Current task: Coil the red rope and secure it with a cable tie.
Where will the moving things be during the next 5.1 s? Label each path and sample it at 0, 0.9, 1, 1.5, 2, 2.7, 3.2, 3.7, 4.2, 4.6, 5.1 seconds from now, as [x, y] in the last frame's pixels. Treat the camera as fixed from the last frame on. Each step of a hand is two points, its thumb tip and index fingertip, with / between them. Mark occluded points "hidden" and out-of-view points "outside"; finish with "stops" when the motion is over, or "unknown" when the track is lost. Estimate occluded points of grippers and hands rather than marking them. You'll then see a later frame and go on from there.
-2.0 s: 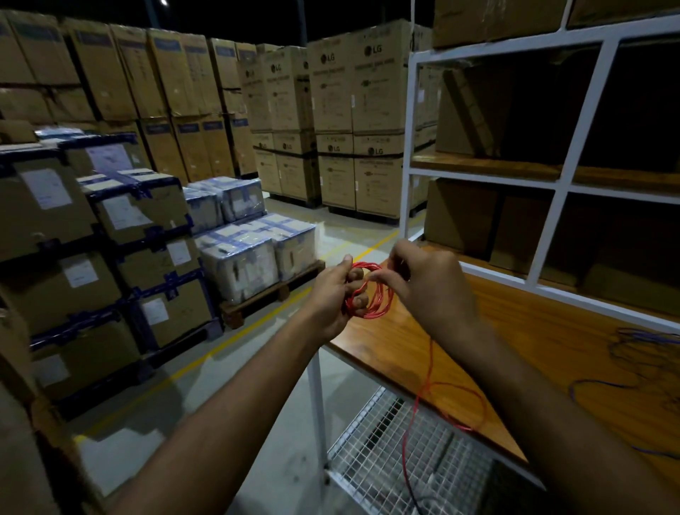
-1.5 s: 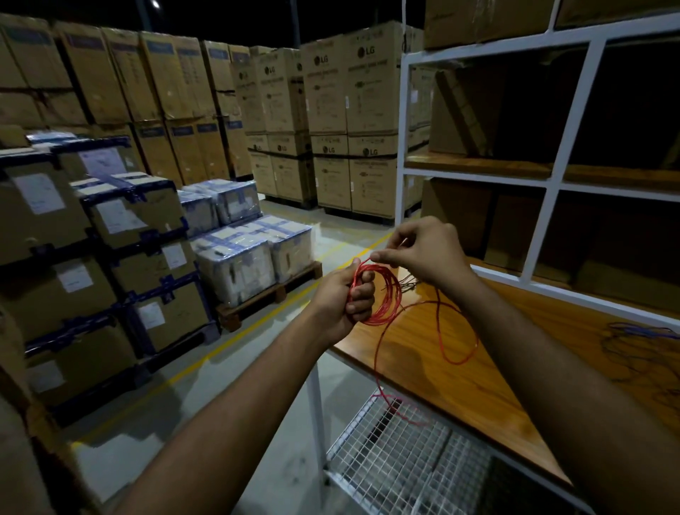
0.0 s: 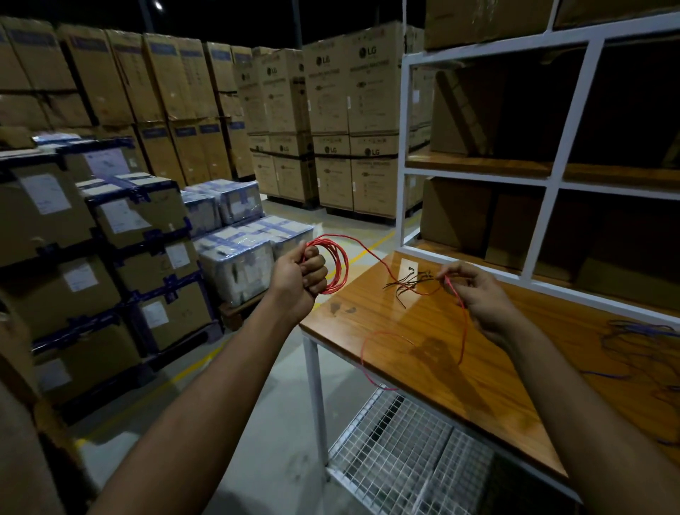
red rope: [328, 265] [353, 269] [354, 269] [352, 267] [358, 277] [365, 271] [370, 285] [368, 290] [366, 288] [373, 318] [367, 330]
left hand: [306, 243]/[309, 256] [329, 247]/[330, 259] [331, 247]/[333, 259] [332, 247]/[334, 259] [345, 252]/[351, 265] [346, 247]/[349, 258] [353, 260]/[357, 273] [351, 257]/[348, 278] [346, 260]/[347, 280] [355, 292]/[352, 310] [347, 308]/[348, 322]
right hand: [447, 284]/[436, 278] [376, 307]/[392, 266] [368, 302]/[376, 288] [354, 338]/[356, 328] [358, 279]/[374, 271] [401, 282]/[398, 277] [385, 250]/[381, 254] [398, 282]/[398, 282] [388, 290]/[383, 300] [418, 310]/[415, 324] [389, 374]/[378, 367]

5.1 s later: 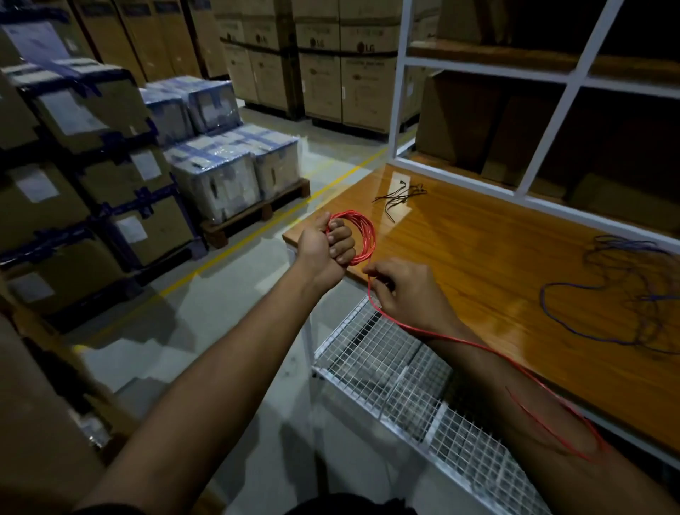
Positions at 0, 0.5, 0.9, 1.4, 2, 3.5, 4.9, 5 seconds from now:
red rope: [355, 237] [372, 246] [383, 242] [378, 255] [378, 282] [384, 292] [385, 317] [389, 318]
left hand: [333, 214]/[334, 228] [350, 229]/[352, 243] [360, 223]/[364, 239] [355, 235]/[361, 250] [358, 258]/[366, 274] [361, 275]/[367, 289] [367, 287]/[365, 306] [370, 288]/[370, 306]
right hand: [376, 281]/[365, 274] [369, 283]/[371, 278] [377, 273]/[384, 274] [359, 294]/[366, 298] [398, 282]/[394, 286] [379, 326]/[375, 319] [410, 317]/[407, 310] [413, 318]/[411, 311]

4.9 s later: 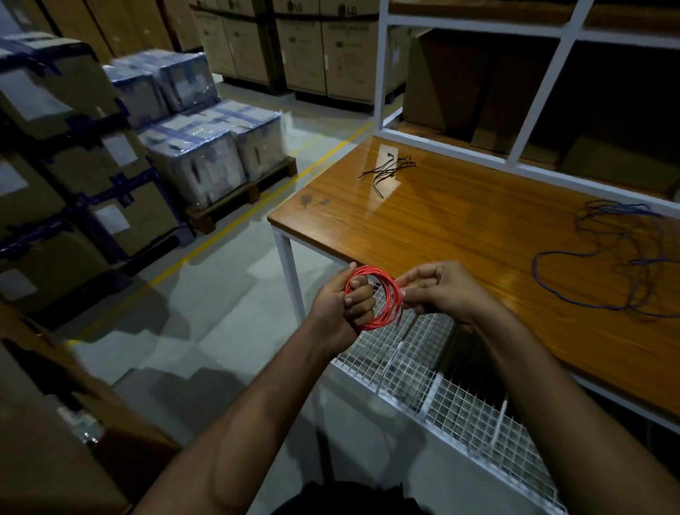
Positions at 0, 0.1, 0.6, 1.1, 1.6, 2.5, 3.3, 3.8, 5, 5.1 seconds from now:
red rope: [375, 297] [379, 298] [383, 304] [421, 294] [448, 278] [369, 200] [390, 183] [382, 187] [331, 210] [326, 212]
left hand: [355, 267]/[354, 287] [358, 268]/[359, 287] [372, 268]/[366, 290] [403, 259]/[405, 284] [439, 251]/[443, 274] [354, 173]/[359, 188] [380, 161]/[383, 174] [374, 169]/[382, 177] [313, 196]/[319, 198] [307, 198]/[311, 200]
right hand: [401, 296]/[397, 289] [404, 297]/[402, 289] [404, 308]/[384, 287] [435, 284]/[434, 303] [461, 254]/[452, 270] [375, 193]/[380, 199] [404, 164]/[399, 180] [392, 169]/[389, 184] [360, 218]/[363, 217] [363, 203]/[368, 206]

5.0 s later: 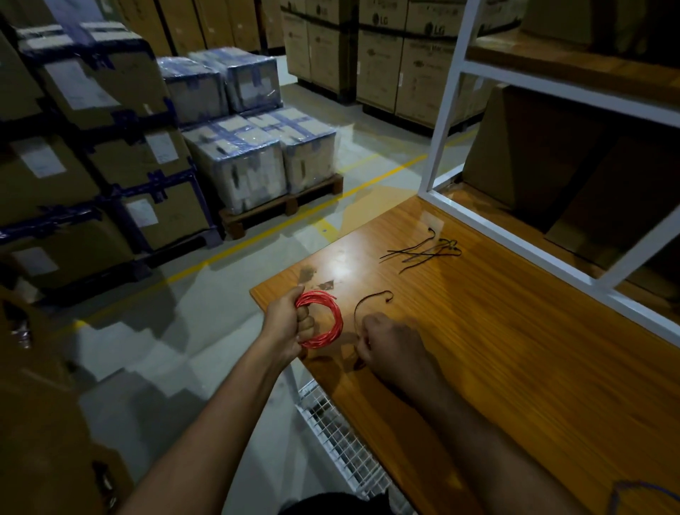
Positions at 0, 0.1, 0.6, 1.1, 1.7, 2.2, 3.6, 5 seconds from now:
red rope: [319, 319] [313, 319] [288, 314] [264, 319] [274, 333] [270, 328] [264, 330] [270, 333]
black cable tie: [359, 305] [355, 304] [332, 277] [301, 269] [267, 289] [261, 298] stops
left hand: [302, 290]/[304, 303] [294, 292]/[294, 300] [268, 284]/[262, 297] [243, 290]/[231, 305] [265, 292]/[258, 302] [262, 292]/[256, 302] [247, 288]/[246, 301] [253, 291]/[259, 297]
right hand: [358, 333]/[364, 333] [368, 313]/[374, 318] [359, 277]/[356, 282] [309, 240]/[309, 249] [262, 273]/[271, 275] [263, 349]/[255, 338] [257, 277]/[259, 279] [253, 251]/[264, 286]

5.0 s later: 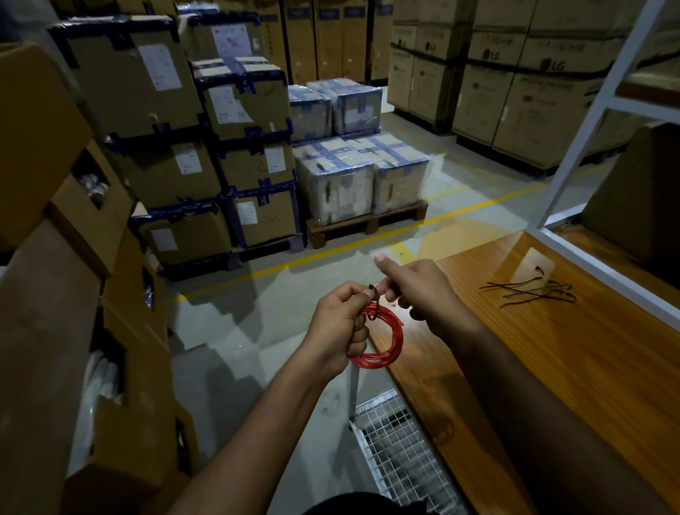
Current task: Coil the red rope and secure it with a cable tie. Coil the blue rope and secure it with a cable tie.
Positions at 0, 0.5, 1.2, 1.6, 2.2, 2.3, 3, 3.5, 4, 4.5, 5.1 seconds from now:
red rope: [377, 336] [386, 342] [446, 335] [521, 371] [660, 410] [659, 413] [635, 394] stops
black cable tie: [374, 297] [380, 300] [449, 259] [556, 290] [669, 361] [668, 371] [668, 363] stops
left hand: [367, 293]/[372, 300] [377, 298]/[382, 303] [431, 294]/[428, 302] [511, 329]/[511, 339] [651, 374]/[671, 389] [652, 379]/[663, 388] [606, 343]/[596, 349] [632, 433]/[604, 380] outside outside outside
right hand: [377, 257]/[379, 291] [371, 279]/[385, 300] [448, 254]/[468, 272] [558, 287]/[558, 306] [664, 388]/[675, 360] [662, 389]/[674, 365] outside outside outside outside outside

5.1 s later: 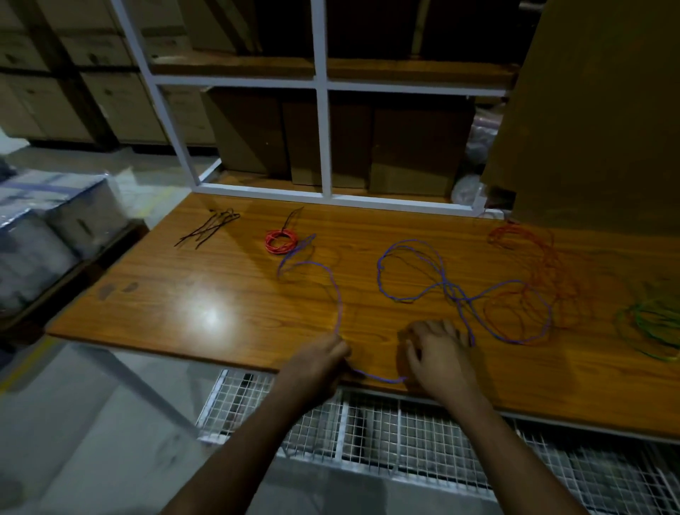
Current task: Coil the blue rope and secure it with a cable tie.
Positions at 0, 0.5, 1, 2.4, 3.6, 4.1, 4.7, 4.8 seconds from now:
blue rope: [430, 292] [420, 297] [417, 292] [375, 294] [386, 261] [380, 295] [372, 291] [373, 289]
left hand: [342, 367]/[344, 358] [312, 329]/[295, 298] [305, 310]/[308, 315] [257, 294]/[276, 289] [197, 201]/[209, 190] [247, 209]/[264, 209] [267, 229]/[284, 236] [265, 227]/[280, 237]
right hand: [411, 344]/[412, 338] [353, 299]/[345, 305] [376, 294]/[377, 271] [340, 244]/[329, 253] [347, 326]/[346, 279] [340, 329]/[344, 324] [339, 202]/[334, 203] [344, 201]/[341, 199]

